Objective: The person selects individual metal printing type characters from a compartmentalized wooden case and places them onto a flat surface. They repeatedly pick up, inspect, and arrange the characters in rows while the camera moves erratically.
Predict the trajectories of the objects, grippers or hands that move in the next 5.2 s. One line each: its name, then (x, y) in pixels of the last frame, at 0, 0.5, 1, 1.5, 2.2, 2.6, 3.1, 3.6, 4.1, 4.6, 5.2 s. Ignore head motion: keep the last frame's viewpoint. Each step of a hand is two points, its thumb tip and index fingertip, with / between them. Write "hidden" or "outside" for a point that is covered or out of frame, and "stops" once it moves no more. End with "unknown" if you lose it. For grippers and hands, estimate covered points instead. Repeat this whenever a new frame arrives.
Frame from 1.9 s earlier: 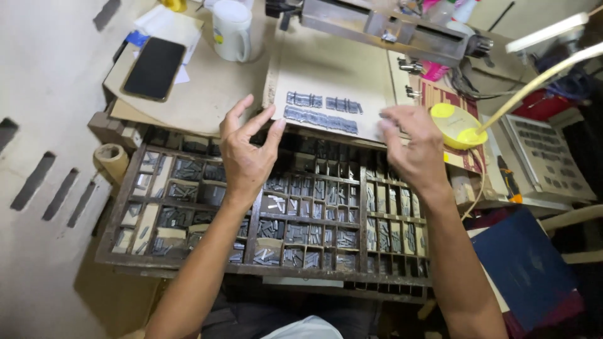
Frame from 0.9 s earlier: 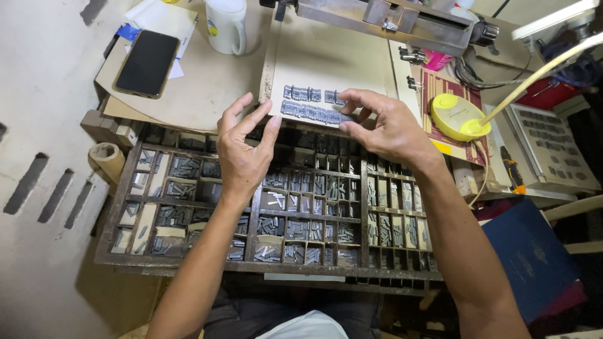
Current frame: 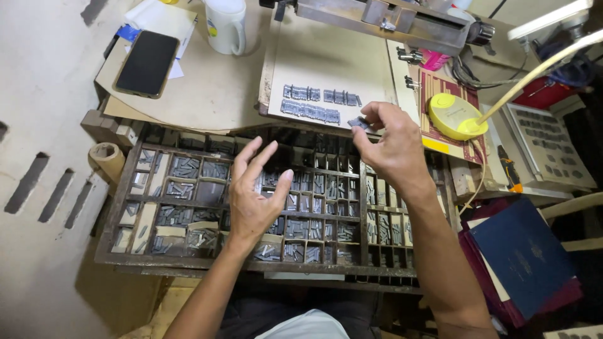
first small bunch of metal type: (359, 123) (325, 223) (306, 271) (308, 273) (217, 299) (192, 286) (195, 257) (200, 257) (183, 259) (200, 264) (207, 263)
left hand: (288, 174)/(275, 144) (313, 232)/(321, 216) (305, 275)/(310, 262) (308, 275)/(313, 262) (219, 301)/(224, 292) (191, 290)/(198, 276) (195, 259)/(195, 245) (201, 258)/(199, 245) (183, 261)/(182, 248) (205, 262)/(206, 250) (209, 268)/(214, 258)
right hand: (354, 131)/(362, 116) (317, 235)/(323, 212) (310, 279)/(311, 265) (312, 278)/(314, 269) (148, 239)/(145, 239) (164, 188)/(163, 189) (206, 166)/(204, 159) (173, 146)/(176, 147) (164, 145)/(172, 147) (238, 198)/(233, 192) (223, 177)/(223, 176)

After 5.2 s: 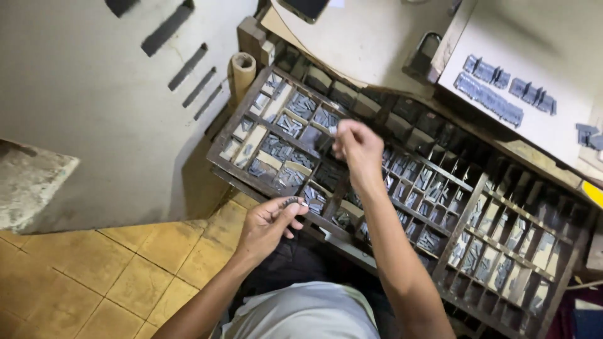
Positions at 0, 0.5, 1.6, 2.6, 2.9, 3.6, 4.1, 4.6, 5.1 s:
first small bunch of metal type: (293, 201) (304, 195) (324, 220) (333, 232) (334, 223) (329, 227) (319, 222) (323, 212) (331, 224)
left hand: (297, 207)/(302, 199) (305, 199)/(312, 187) (329, 228)/(334, 221) (337, 237)/(343, 225) (340, 226)/(349, 216) (330, 229)/(340, 219) (321, 226)/(331, 213) (325, 215)/(333, 203) (331, 225)/(340, 212)
right hand: (342, 128)/(340, 126) (337, 180)/(334, 173) (413, 229)/(411, 227) (371, 197)/(373, 192) (364, 163)/(359, 154) (341, 153)/(341, 153) (340, 151)/(343, 152) (336, 205)/(333, 198) (344, 221)/(343, 219)

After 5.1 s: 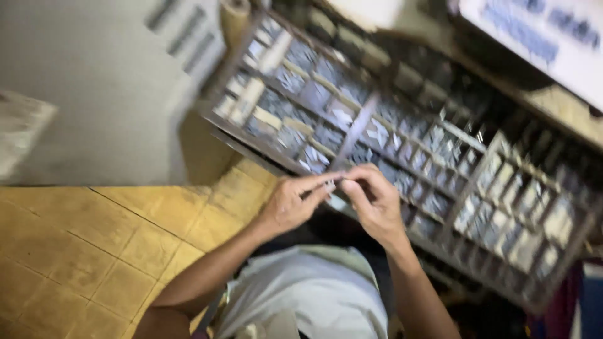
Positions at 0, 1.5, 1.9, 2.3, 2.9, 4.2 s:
first small bunch of metal type: (331, 183) (308, 179) (317, 176) (318, 177) (309, 172) (281, 155)
left hand: (331, 184)/(340, 170) (311, 185)/(319, 174) (318, 180)/(328, 165) (318, 177)/(328, 162) (310, 179)/(319, 162) (281, 159)/(288, 142)
right hand: (345, 179)/(343, 177) (336, 173)/(345, 164) (326, 114)/(328, 108) (323, 180)/(322, 169) (331, 127)/(330, 125) (314, 48)/(306, 34)

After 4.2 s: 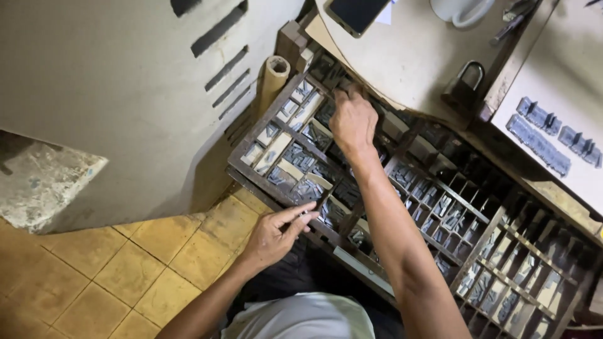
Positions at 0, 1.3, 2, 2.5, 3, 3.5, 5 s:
first small bunch of metal type: (307, 212) (345, 250) (358, 247) (351, 248) hidden hidden hidden
left hand: (307, 217)/(315, 200) (344, 254)/(358, 241) (356, 249)/(372, 235) (346, 254)/(356, 234) (266, 183)/(257, 167) (273, 175)/(279, 148) (281, 165)/(279, 151)
right hand: (340, 108)/(333, 94) (403, 236)/(402, 233) (390, 222)/(387, 218) (360, 247)/(358, 242) (290, 162)/(284, 159) (363, 202)/(355, 193) (546, 169)/(579, 138)

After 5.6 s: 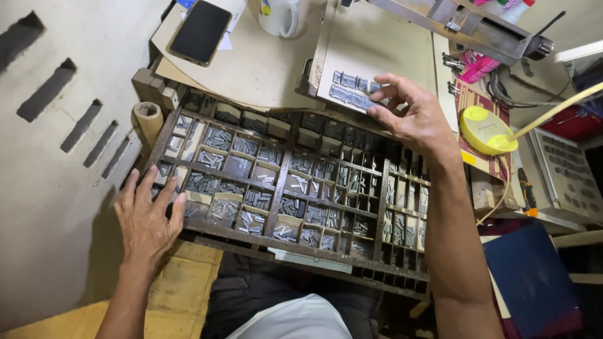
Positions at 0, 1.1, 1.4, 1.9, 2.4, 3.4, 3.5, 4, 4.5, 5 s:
second small bunch of metal type: (368, 105) (382, 111) (379, 110) (386, 113) (389, 111) (290, 248) (293, 253) (299, 254) (276, 262) (290, 251)
left hand: (181, 194)/(174, 182) (182, 198)/(174, 182) (181, 198)/(174, 183) (174, 199)/(170, 183) (261, 198)/(261, 182) (292, 251)/(296, 239) (294, 254)/(298, 240) (299, 256)/(305, 244) (283, 264)/(287, 260) (294, 258)/(299, 251)
right hand: (369, 111)/(373, 80) (392, 118)/(395, 103) (386, 112)/(389, 115) (385, 113)/(391, 111) (385, 119)/(399, 116) (295, 256)/(297, 242) (299, 257)/(300, 243) (307, 255)/(308, 249) (348, 240)/(346, 236) (361, 201)/(362, 196)

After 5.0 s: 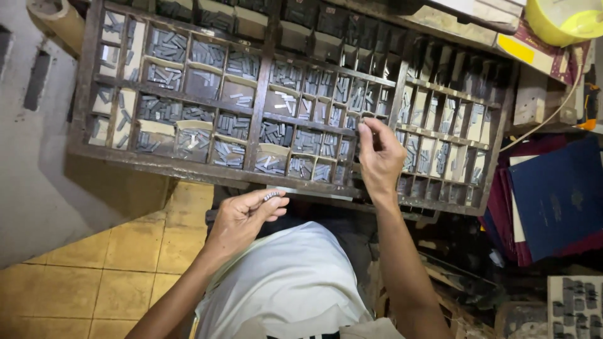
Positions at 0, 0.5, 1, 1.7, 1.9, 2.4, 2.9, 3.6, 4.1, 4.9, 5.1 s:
second small bunch of metal type: (272, 195) (257, 195) (253, 201) (250, 200) (257, 197) (263, 202) (262, 200) (281, 191) (276, 194) (245, 209) (225, 204)
left hand: (277, 203)/(284, 193) (262, 201)/(268, 191) (258, 207)/(264, 195) (256, 203)/(260, 189) (259, 197)/(264, 183) (260, 200)/(268, 184) (265, 202)/(272, 188) (278, 191)/(285, 178) (276, 189)/(282, 179) (249, 216)/(257, 205) (228, 208)/(237, 195)
right hand: (362, 129)/(363, 123) (356, 167)/(375, 153) (335, 170)/(337, 165) (326, 126)/(321, 119) (286, 174)/(283, 169) (268, 201)/(266, 192) (295, 191)/(293, 188) (291, 189)/(291, 184) (287, 190)/(288, 180) (244, 170)/(239, 162) (246, 171)/(244, 152)

